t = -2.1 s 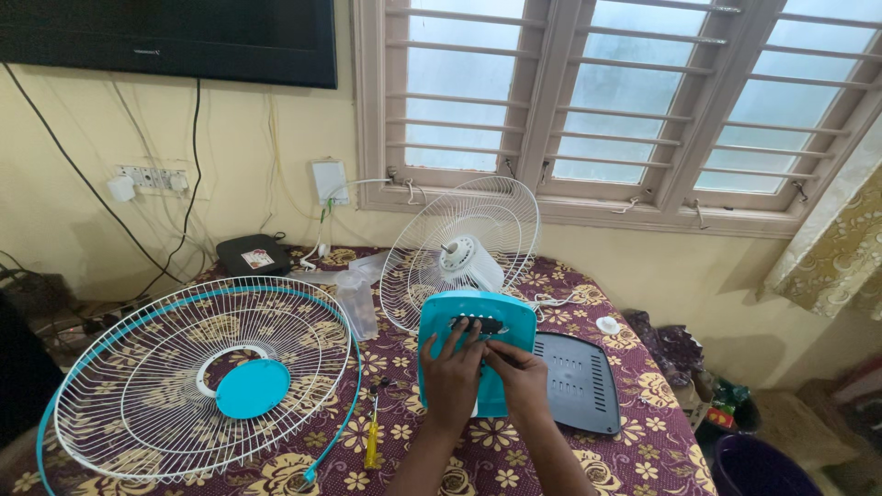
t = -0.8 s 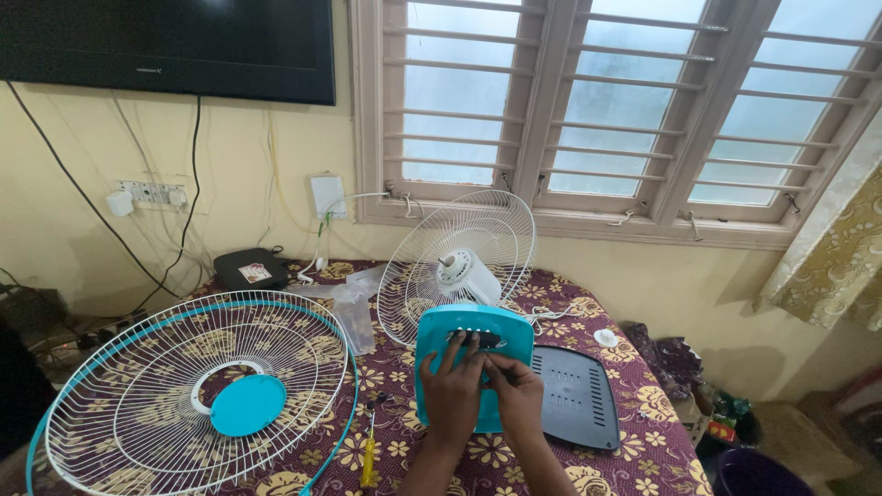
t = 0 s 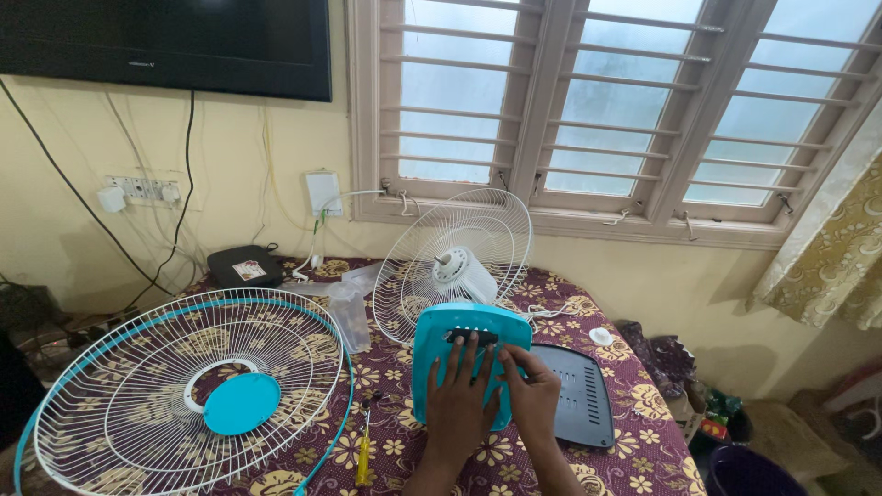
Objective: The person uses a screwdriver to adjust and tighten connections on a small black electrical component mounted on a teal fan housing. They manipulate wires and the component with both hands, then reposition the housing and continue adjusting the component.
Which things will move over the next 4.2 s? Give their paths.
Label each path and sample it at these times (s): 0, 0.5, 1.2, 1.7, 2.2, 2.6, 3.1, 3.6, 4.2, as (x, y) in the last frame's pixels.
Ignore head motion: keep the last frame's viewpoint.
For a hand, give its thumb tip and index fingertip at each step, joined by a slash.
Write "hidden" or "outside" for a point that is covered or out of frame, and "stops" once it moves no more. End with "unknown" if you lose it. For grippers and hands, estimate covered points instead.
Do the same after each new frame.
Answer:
left hand: (499, 387)/(490, 345) (493, 394)/(489, 347) (489, 390)/(488, 346) (490, 389)/(487, 346) (487, 390)/(488, 344) (489, 389)/(487, 345) (488, 389)/(486, 345) (488, 390)/(486, 345) (487, 348)/(484, 340)

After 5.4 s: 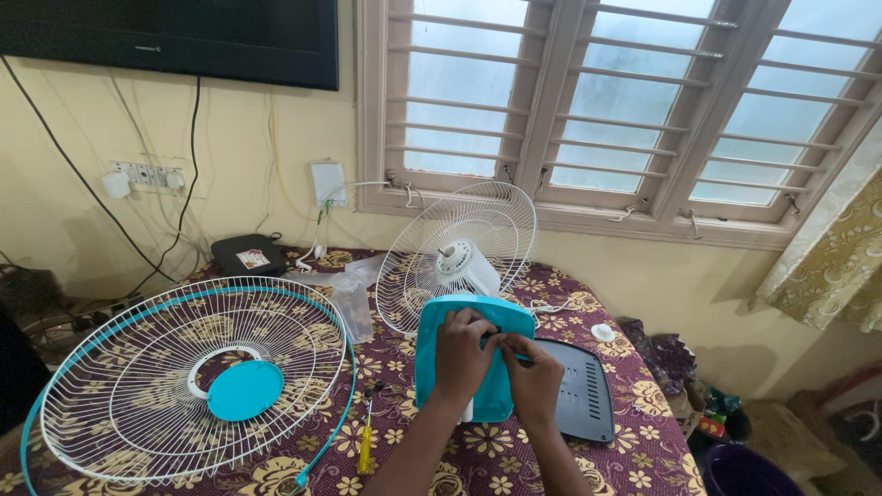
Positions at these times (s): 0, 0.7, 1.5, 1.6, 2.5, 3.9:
yellow-handled screwdriver: (367, 438) (367, 438) (368, 439) (366, 439) (460, 453) (556, 406)
right hand: (502, 344)/(508, 334) (504, 344)/(508, 334) (435, 454)/(441, 455) (433, 461)/(439, 460) (470, 475)/(473, 464) (545, 398)/(551, 398)

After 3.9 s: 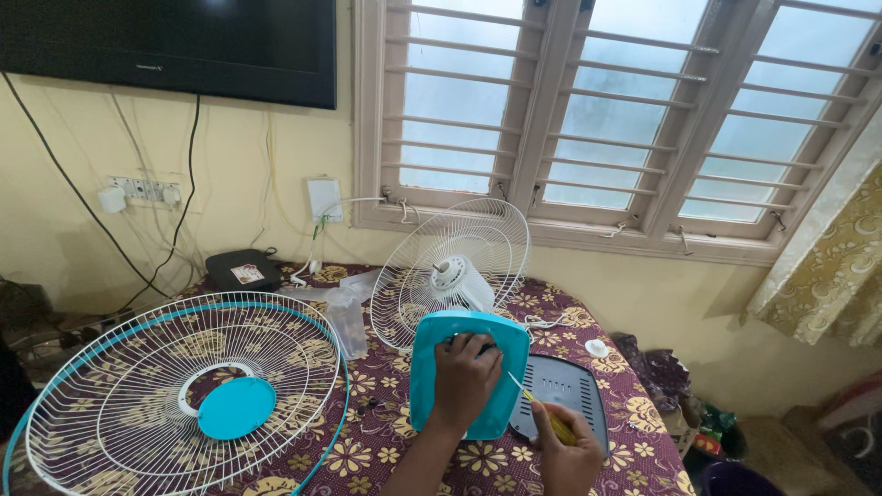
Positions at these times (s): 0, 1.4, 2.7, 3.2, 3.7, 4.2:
yellow-handled screwdriver: (550, 419) (526, 394) stops
right hand: (539, 411)/(545, 411) (513, 386)/(524, 382) (510, 386)/(519, 379) (510, 378)/(523, 375) (507, 387)/(522, 376) (510, 387)/(521, 374)

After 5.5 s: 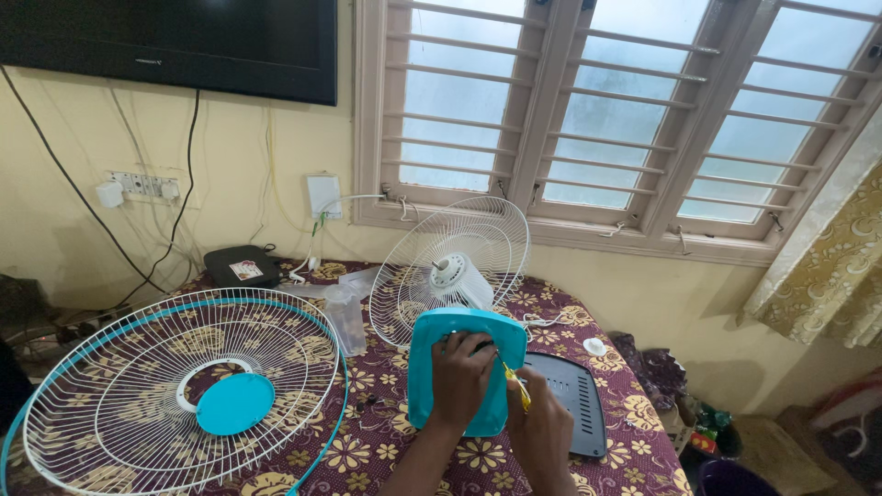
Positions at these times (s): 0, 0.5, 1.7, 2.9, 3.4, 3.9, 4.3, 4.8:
left hand: (494, 355)/(493, 347) (493, 354)/(491, 345) (489, 403)/(463, 359) (489, 405)/(470, 363) (486, 404)/(466, 361) stops
right hand: (510, 383)/(521, 376) (503, 390)/(510, 376) (511, 391)/(512, 375) (512, 387)/(510, 375) (500, 393)/(510, 368) (502, 395)/(511, 373) (508, 401)/(520, 370) (512, 399)/(522, 382)

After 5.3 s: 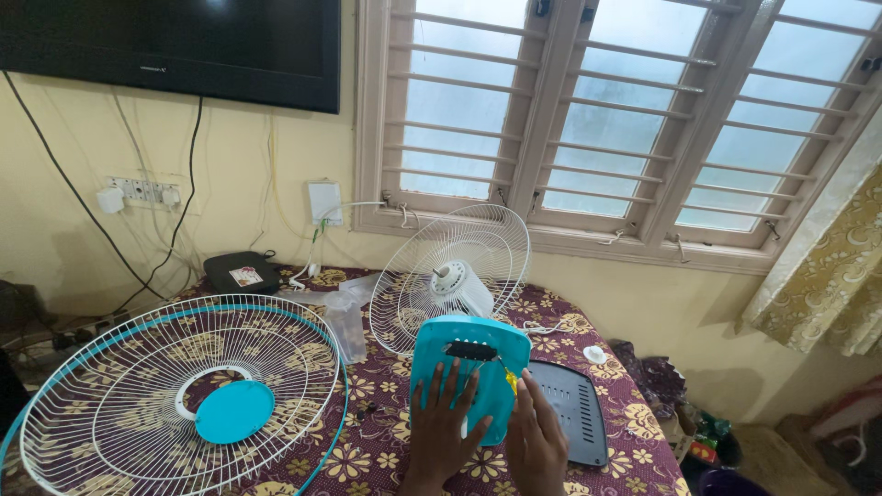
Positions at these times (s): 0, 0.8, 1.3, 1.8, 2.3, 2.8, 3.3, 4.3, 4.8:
left hand: (489, 416)/(472, 371) (489, 417)/(474, 373) (489, 418)/(474, 373) (477, 407)/(450, 363) stops
right hand: (513, 408)/(520, 382) (509, 404)/(518, 385) (511, 403)/(520, 390) (515, 408)/(520, 391) (509, 410)/(516, 396) (502, 411)/(518, 401) (503, 404)/(528, 401) (510, 408)/(518, 393) (522, 407)/(528, 385)

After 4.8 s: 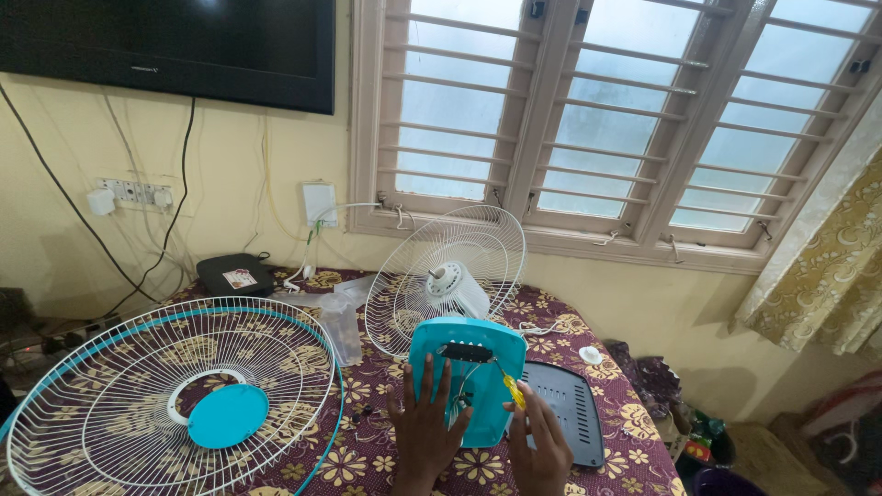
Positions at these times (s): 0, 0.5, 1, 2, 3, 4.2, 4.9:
right hand: (517, 409)/(523, 386) (507, 411)/(521, 411) (498, 414)/(510, 404) (499, 416)/(518, 413) (509, 415)/(515, 398) (512, 414)/(512, 397) (497, 418)/(517, 422)

